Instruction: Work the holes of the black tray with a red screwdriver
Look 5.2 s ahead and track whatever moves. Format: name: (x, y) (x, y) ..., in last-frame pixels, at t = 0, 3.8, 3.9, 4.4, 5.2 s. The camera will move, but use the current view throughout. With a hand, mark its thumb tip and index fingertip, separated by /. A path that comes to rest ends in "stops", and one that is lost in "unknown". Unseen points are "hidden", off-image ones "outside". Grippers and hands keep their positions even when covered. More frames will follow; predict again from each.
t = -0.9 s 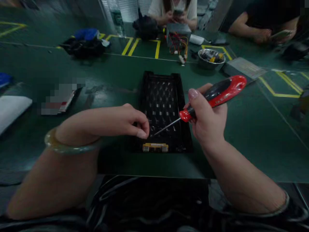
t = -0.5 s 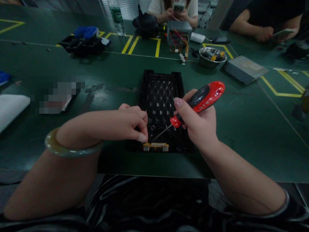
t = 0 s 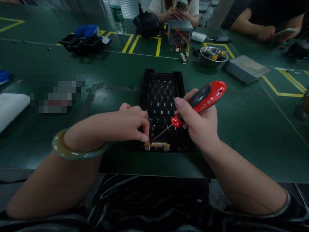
red and black screwdriver: (187, 113) (148, 94) (166, 92) (164, 102) (183, 96)

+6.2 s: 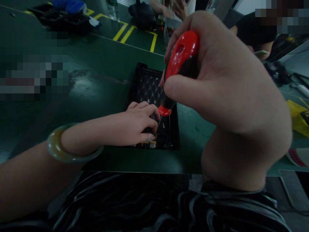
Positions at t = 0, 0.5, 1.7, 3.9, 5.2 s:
left hand: (154, 135)/(152, 135) (152, 136)/(150, 137) (151, 135)/(146, 138) (151, 129)/(153, 132) (150, 135)/(148, 135)
right hand: (165, 78)/(175, 59) (164, 79)/(176, 60) (166, 77)/(168, 52) (172, 86)/(170, 48) (169, 72)/(186, 64)

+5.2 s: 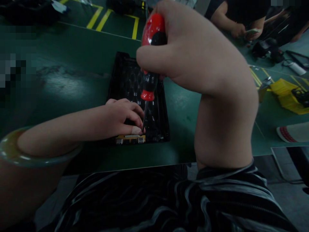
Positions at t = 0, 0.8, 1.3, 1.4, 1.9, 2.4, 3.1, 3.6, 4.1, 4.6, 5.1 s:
red and black screwdriver: (150, 82) (152, 82) (152, 82) (152, 81) (153, 82) (154, 81) (160, 75) (147, 85) (139, 87) (131, 90) hidden
left hand: (140, 130)/(138, 131) (137, 128)/(137, 130) (139, 128)/(139, 131) (138, 129)/(138, 131) (138, 127)/(138, 131) (138, 128)/(137, 131) (140, 128)/(138, 123) (142, 126)/(141, 127) (140, 128)/(142, 130) stops
right hand: (139, 52)/(158, 37) (144, 51)/(163, 47) (152, 54)/(163, 45) (152, 51)/(161, 44) (156, 56)/(165, 46) (158, 52)/(170, 36) (170, 40)/(179, 35) (142, 64)/(142, 31) (139, 76)/(144, 35) (128, 87)/(129, 43) unknown

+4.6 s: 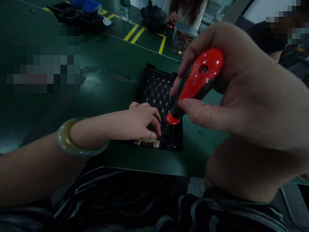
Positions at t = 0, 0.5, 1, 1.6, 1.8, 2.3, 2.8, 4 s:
red and black screwdriver: (180, 107) (182, 112) (181, 112) (184, 111) (184, 111) (184, 109) (179, 110) (197, 95)
right hand: (178, 105)/(191, 77) (186, 118)/(201, 85) (191, 127)/(200, 84) (199, 117)/(195, 90) (199, 117)/(193, 90) (195, 117)/(196, 86) (170, 103)/(190, 83) (207, 74)/(218, 43)

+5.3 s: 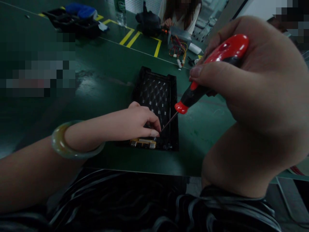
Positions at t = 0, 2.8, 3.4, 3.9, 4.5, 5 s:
red and black screwdriver: (192, 96) hidden (180, 110) (189, 115) (186, 107) (185, 113)
left hand: (157, 133)/(157, 133) (158, 140)/(157, 140) (160, 141)/(156, 141) (161, 140)/(158, 140) stops

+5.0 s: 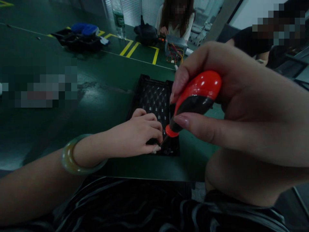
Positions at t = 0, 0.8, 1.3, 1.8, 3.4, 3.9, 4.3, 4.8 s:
red and black screwdriver: (178, 120) (184, 111) (206, 68) (156, 96) (161, 108) (235, 129) (242, 131) (242, 131)
black plastic tray with small circuit board: (154, 115) (154, 115) (154, 115) (154, 115) (158, 117) (238, 136) (244, 137) (246, 137)
left hand: (162, 146)/(159, 146) (161, 147)/(160, 145) (161, 133)/(158, 130) (140, 101)/(136, 88) (139, 91)/(136, 85) (138, 98)/(140, 94) (124, 85)/(117, 77) (91, 79)/(57, 71)
right hand: (182, 122)/(174, 90) (186, 101)/(196, 71) (242, 24)/(242, 10) (156, 96)/(148, 91) (175, 119)/(181, 116) (249, 140)/(252, 137) (262, 140)/(267, 140) (253, 165)/(245, 158)

